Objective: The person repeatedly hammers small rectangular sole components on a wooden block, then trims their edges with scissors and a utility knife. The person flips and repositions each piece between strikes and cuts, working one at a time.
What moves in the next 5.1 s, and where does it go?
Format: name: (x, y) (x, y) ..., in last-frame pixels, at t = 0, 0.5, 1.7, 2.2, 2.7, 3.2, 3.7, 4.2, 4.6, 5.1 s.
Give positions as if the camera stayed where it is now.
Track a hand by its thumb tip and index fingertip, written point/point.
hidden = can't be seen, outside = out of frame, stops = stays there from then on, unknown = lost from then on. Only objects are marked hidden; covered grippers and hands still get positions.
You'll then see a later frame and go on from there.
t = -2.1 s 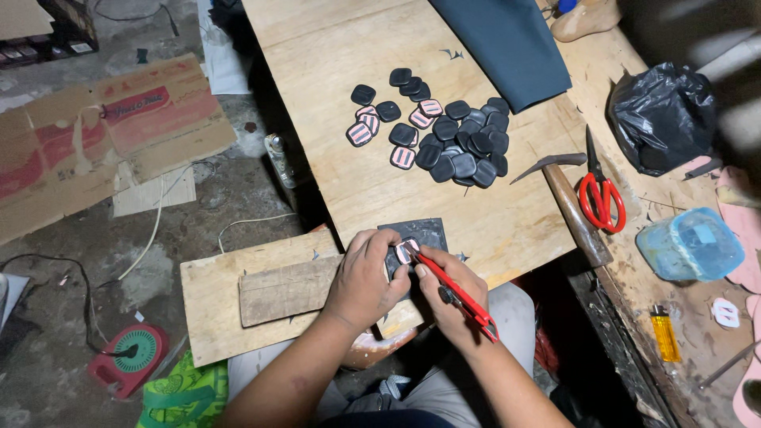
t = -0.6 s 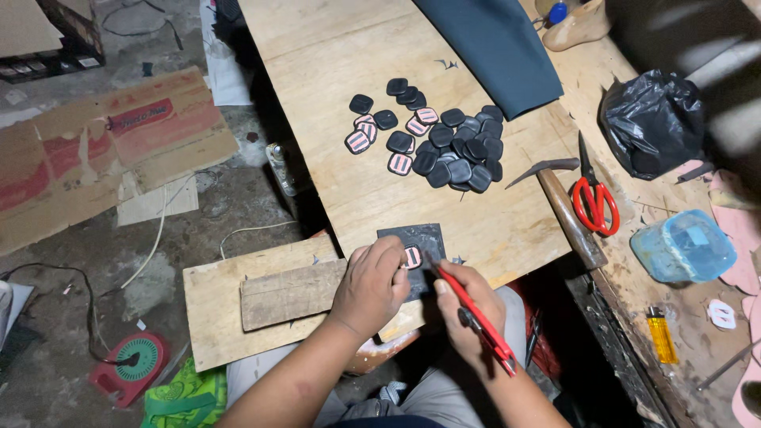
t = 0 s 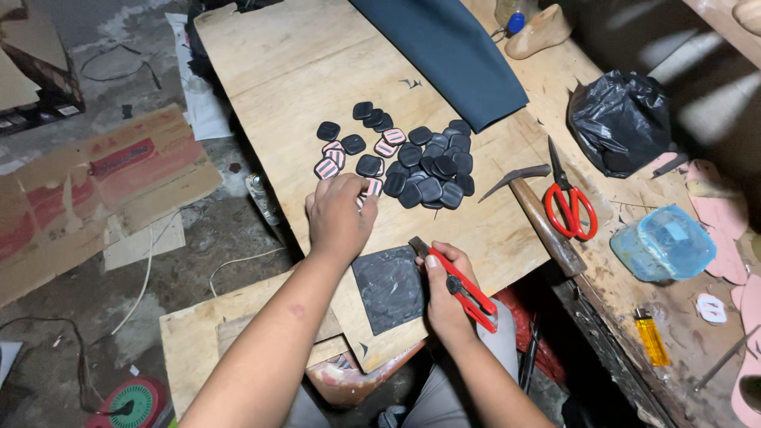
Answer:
red utility knife: (458, 283) (456, 283) (453, 288) (460, 283) (460, 311) (449, 316) (442, 325) (441, 329) (440, 329) (453, 334)
black patch with pink striped face: (360, 200) (377, 203) hidden (350, 187) stops
black patch with pink striped face: (394, 183) (394, 183) (395, 185) (393, 235) (390, 291) stops
left hand: (371, 202)/(364, 187) (368, 200)/(368, 184) (384, 201)/(389, 177) (389, 270)/(390, 262) (387, 311)/(384, 283) (387, 307)/(385, 291) (387, 307)/(385, 289) (390, 308)/(386, 289) (390, 307)/(388, 287) (390, 307)/(383, 279)
right hand: (434, 260)/(435, 246) (431, 259)/(434, 245) (428, 265)/(433, 248) (435, 259)/(436, 245) (426, 290)/(427, 273) (414, 297)/(419, 278) (409, 301)/(415, 284) (409, 306)/(413, 290) (408, 307)/(415, 289) (415, 309)/(420, 288)

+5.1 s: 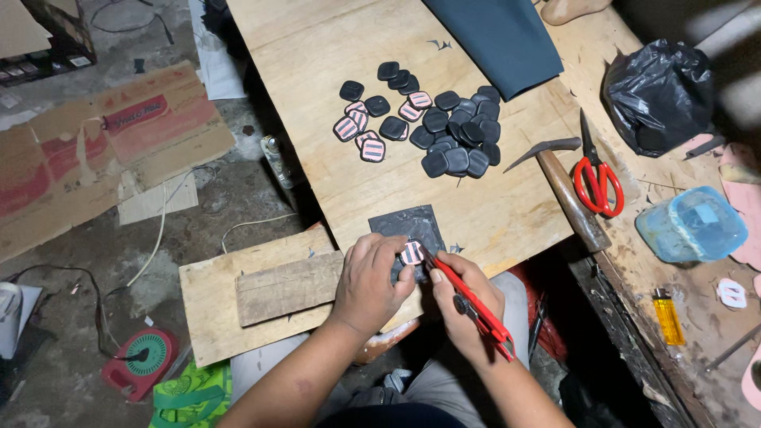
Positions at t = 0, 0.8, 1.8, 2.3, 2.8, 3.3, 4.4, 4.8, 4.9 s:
red utility knife: (471, 302) (441, 308) (499, 251) (502, 238) (500, 239) (467, 272) (454, 281) (467, 277) (475, 280)
black patch with pink striped face: (411, 253) (413, 253) (420, 252) (405, 203) (390, 157) stops
black patch with pink striped face: (434, 164) (434, 164) (434, 164) (435, 164) (412, 243) stops
left hand: (408, 272)/(403, 244) (408, 272)/(402, 244) (405, 257)/(406, 248) (427, 175)/(425, 147) (400, 253)/(409, 240) (401, 263)/(399, 246) (404, 266)/(403, 250) stops
right hand: (434, 275)/(440, 255) (415, 281)/(420, 264) (468, 225)/(472, 213) (477, 214)/(475, 206) (476, 214)/(473, 206) (431, 259)/(434, 240) (420, 261)/(423, 247) (430, 265)/(431, 252) (433, 262)/(436, 247)

